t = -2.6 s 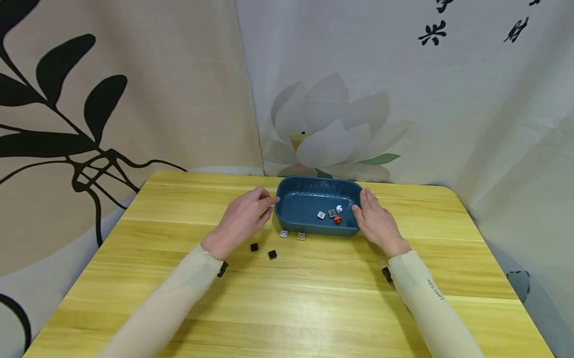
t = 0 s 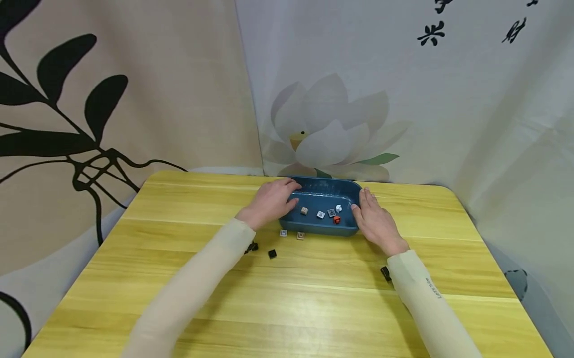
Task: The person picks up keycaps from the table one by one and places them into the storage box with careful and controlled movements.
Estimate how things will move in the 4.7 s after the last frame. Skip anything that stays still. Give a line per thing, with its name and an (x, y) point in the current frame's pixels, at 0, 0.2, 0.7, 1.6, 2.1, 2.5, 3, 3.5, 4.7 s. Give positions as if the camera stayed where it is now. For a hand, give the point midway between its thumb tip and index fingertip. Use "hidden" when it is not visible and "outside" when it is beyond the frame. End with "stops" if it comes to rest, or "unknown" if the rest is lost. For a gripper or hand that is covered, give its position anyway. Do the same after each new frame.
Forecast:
black keycap: (235, 233) (235, 233) (235, 233) (235, 233) (236, 234) (237, 233) (245, 227) (258, 221) (296, 207)
left hand: (294, 194) (286, 192) (265, 196) (243, 222) (236, 235) (233, 235) (243, 228) (256, 222) (294, 209)

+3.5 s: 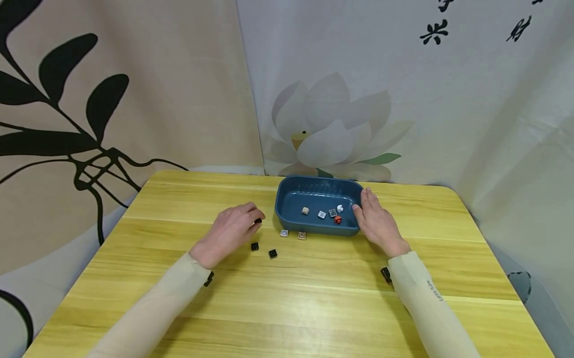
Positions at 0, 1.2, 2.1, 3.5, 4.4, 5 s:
black keycap: (258, 221) (297, 207) hidden (297, 215) stops
left hand: (256, 222) (295, 209) (298, 209) (283, 201) (274, 236) (279, 245)

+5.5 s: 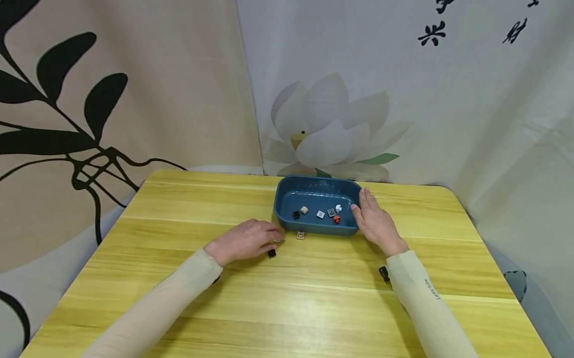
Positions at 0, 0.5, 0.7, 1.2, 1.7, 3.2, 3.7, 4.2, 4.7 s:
white keycap: (278, 240) hidden hidden hidden hidden (313, 208) stops
left hand: (275, 243) (271, 245) (270, 246) (268, 246) (274, 242) (310, 210) stops

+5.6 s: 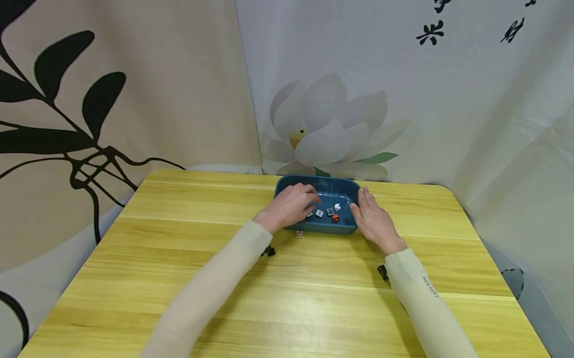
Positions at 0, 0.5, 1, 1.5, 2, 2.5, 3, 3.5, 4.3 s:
pinkish tan keycap: (300, 234) (300, 234) (300, 234) (300, 234) (300, 235) hidden hidden hidden (300, 200)
left hand: (312, 207) (309, 215) (304, 233) (296, 245) (294, 248) (295, 249) (289, 249) (288, 245) (295, 201)

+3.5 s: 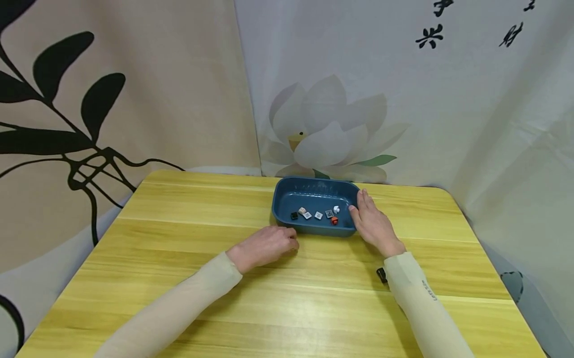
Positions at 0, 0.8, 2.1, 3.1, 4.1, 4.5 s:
left hand: (287, 247) (295, 203) (293, 203) (292, 196) (261, 221) (257, 240)

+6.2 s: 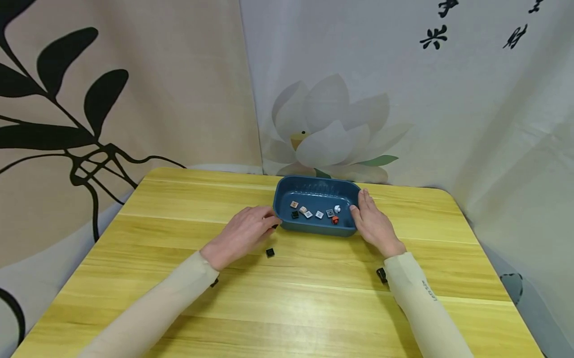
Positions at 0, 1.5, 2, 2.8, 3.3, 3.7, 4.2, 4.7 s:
black keycap: (274, 227) (305, 208) (304, 212) (303, 215) stops
left hand: (271, 228) (303, 211) (302, 212) (299, 208) (291, 214) (289, 226) (283, 249) (275, 255)

